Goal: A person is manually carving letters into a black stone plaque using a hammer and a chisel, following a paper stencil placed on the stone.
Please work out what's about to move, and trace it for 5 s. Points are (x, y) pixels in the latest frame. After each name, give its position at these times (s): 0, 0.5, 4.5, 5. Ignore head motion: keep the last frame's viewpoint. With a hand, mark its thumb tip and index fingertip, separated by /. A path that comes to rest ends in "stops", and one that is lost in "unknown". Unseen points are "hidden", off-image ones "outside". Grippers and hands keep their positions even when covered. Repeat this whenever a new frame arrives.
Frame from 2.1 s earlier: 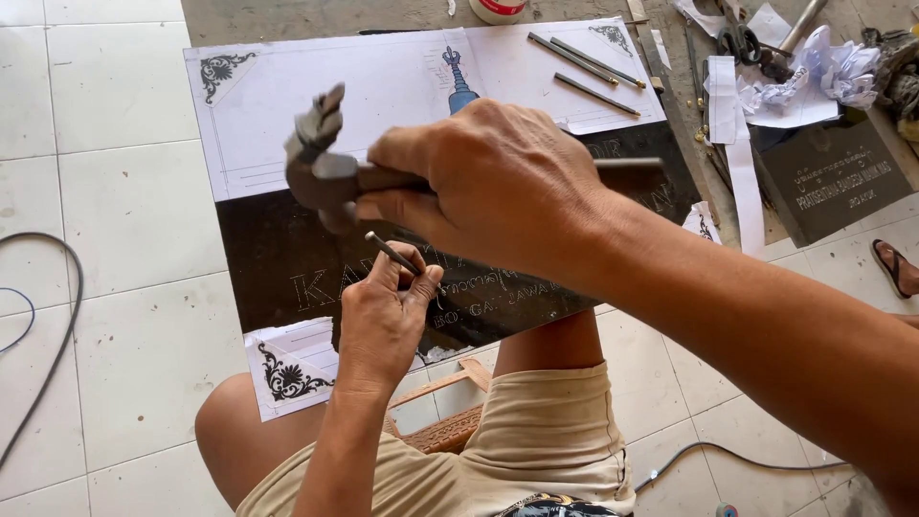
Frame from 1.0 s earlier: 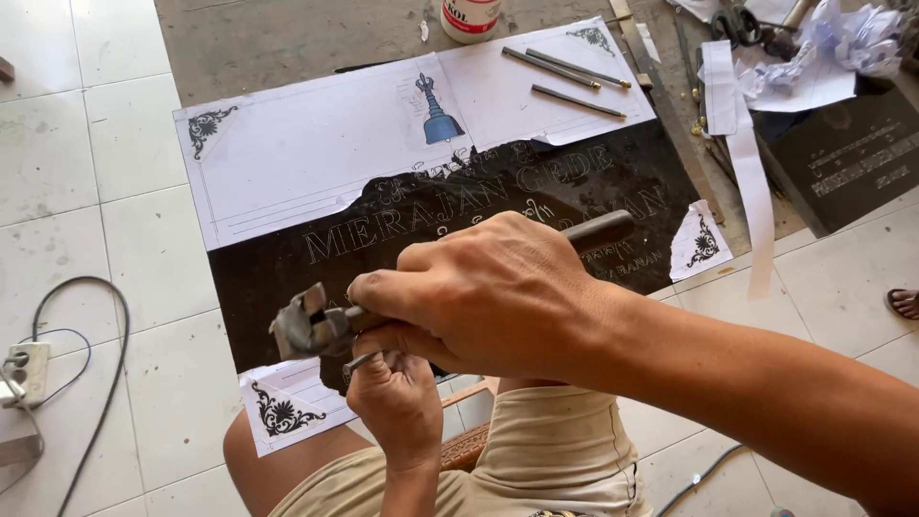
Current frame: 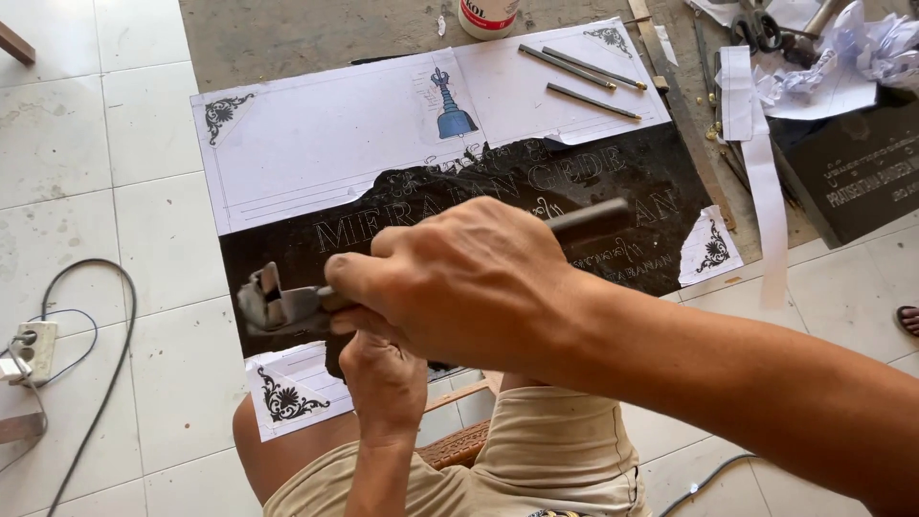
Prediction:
claw hammer with dark handle: (335, 299) (384, 203) hidden hidden
thin steel chisel: (388, 300) (399, 273) hidden hidden
left hand: (404, 330)/(399, 341) (432, 291)/(413, 298) unknown
right hand: (342, 309)/(380, 284) (363, 226)/(386, 211) unknown

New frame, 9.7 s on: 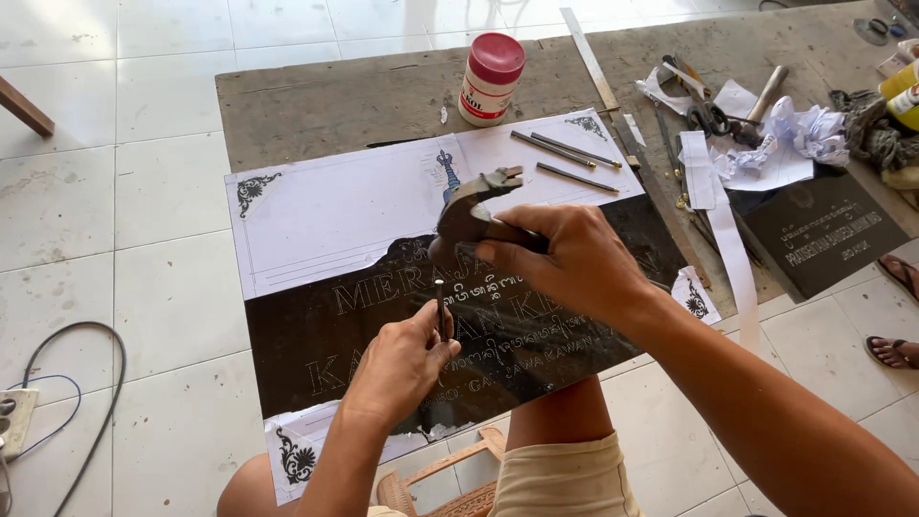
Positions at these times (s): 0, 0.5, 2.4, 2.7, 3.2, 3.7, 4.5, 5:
claw hammer with dark handle: (500, 230) (451, 239) (473, 259) (441, 304) (395, 344) (358, 355) (359, 326) (388, 281)
thin steel chisel: (441, 310) (432, 313) (315, 337) (372, 351) (396, 384) (404, 391) (398, 365) (404, 333)
left hand: (453, 347)/(447, 341) (453, 346)/(445, 341) (370, 331)/(356, 339) (411, 348)/(393, 345) (412, 367)/(422, 374) (409, 378)/(407, 382) (419, 366)/(412, 344) (436, 346)/(422, 348)
right hand: (485, 250)/(487, 244) (444, 252)/(446, 250) (449, 296)/(444, 263) (420, 332)/(450, 307) (382, 371)/(386, 322) (366, 361)/(381, 343) (353, 342)/(389, 316) (375, 298)/(403, 283)

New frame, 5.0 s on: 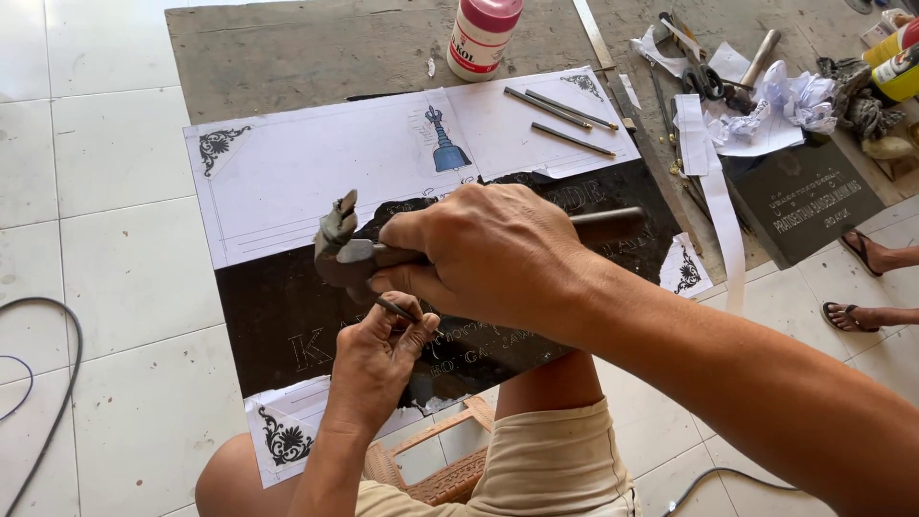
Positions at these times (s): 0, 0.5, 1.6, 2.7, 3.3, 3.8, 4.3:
claw hammer with dark handle: (391, 254) (422, 209) (385, 221) (408, 325) (365, 316) (390, 249) (417, 212)
thin steel chisel: (401, 310) (396, 292) (388, 303) (399, 376) (400, 341) (401, 310) (378, 306)
left hand: (435, 323)/(420, 325) (430, 311)/(416, 309) (427, 311)/(416, 321) (409, 355)/(416, 359) (406, 357)/(405, 359) (438, 322)/(422, 325) (427, 310)/(412, 317)
right hand: (377, 273)/(406, 256) (401, 230)/(427, 219) (379, 241)/(405, 234) (406, 354)/(431, 310) (368, 322)/(421, 306) (379, 271)/(406, 252) (399, 240)/(427, 226)

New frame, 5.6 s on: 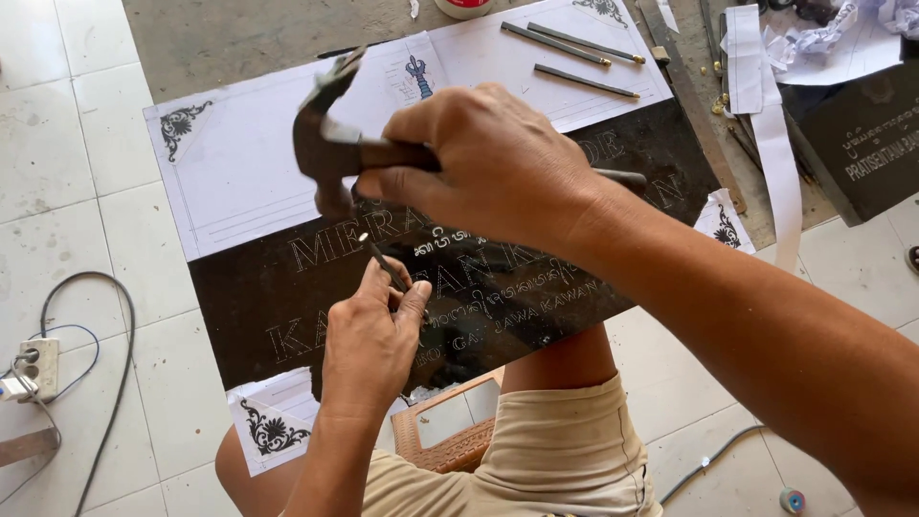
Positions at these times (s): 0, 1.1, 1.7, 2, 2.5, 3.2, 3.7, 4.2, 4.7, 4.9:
claw hammer with dark handle: (385, 154) (515, 164) (514, 173) (400, 288) (338, 341) (360, 228) (426, 180) (492, 153) (504, 180) (537, 187)
thin steel chisel: (388, 267) (449, 259) (359, 293) (372, 328) (383, 310) (397, 286) (419, 273) (439, 254) (580, 440) (426, 311)
left hand: (423, 284)/(409, 291) (454, 293)/(434, 283) (418, 296)/(389, 298) (415, 320)/(393, 315) (412, 333)/(409, 338) (432, 300)/(412, 307) (442, 296)/(428, 294) (452, 299)/(442, 293) (536, 441)/(550, 394) (393, 346)/(401, 303)
right hand: (369, 190)/(408, 188) (491, 189)/(522, 207) (489, 206)/(494, 198) (389, 319)/(389, 272) (341, 355)/(376, 317) (339, 259)/(377, 231) (405, 203)/(454, 212) (464, 188)/(493, 194) (483, 211)/(494, 211) (509, 221)/(518, 221)

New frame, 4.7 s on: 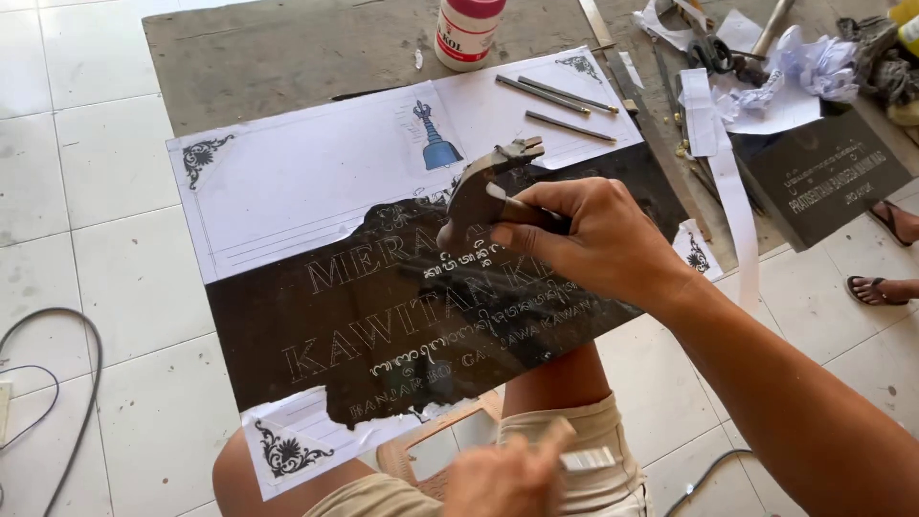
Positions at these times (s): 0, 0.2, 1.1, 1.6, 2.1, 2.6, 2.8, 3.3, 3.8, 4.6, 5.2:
claw hammer with dark handle: (517, 213) (546, 218) (488, 240) (459, 212) (474, 200) (512, 177) (498, 192) (526, 206) (582, 235) (505, 216) (520, 188)
thin steel chisel: (582, 460) (432, 337) (414, 302) (417, 294) (427, 295) (431, 275) (442, 278) (456, 289) (484, 293) (430, 284) (460, 276)
left hand: (539, 463)/(550, 416) (402, 371)/(408, 331) (439, 310)/(419, 301) (442, 312)/(427, 313) (447, 313)/(430, 315) (449, 303)/(426, 305) (455, 309)/(431, 303) (463, 319)/(449, 310) (470, 329)/(460, 318) (453, 318)/(442, 316) (463, 322)/(454, 315)
right hand: (499, 238)/(507, 240) (523, 246)/(529, 248) (469, 265)/(484, 253) (443, 231)/(466, 231) (454, 216)/(476, 226) (482, 189)/(509, 205) (473, 211)/(504, 226) (506, 223)/(518, 236) (561, 249)/(564, 256) (481, 240)/(484, 231) (494, 214)/(511, 226)

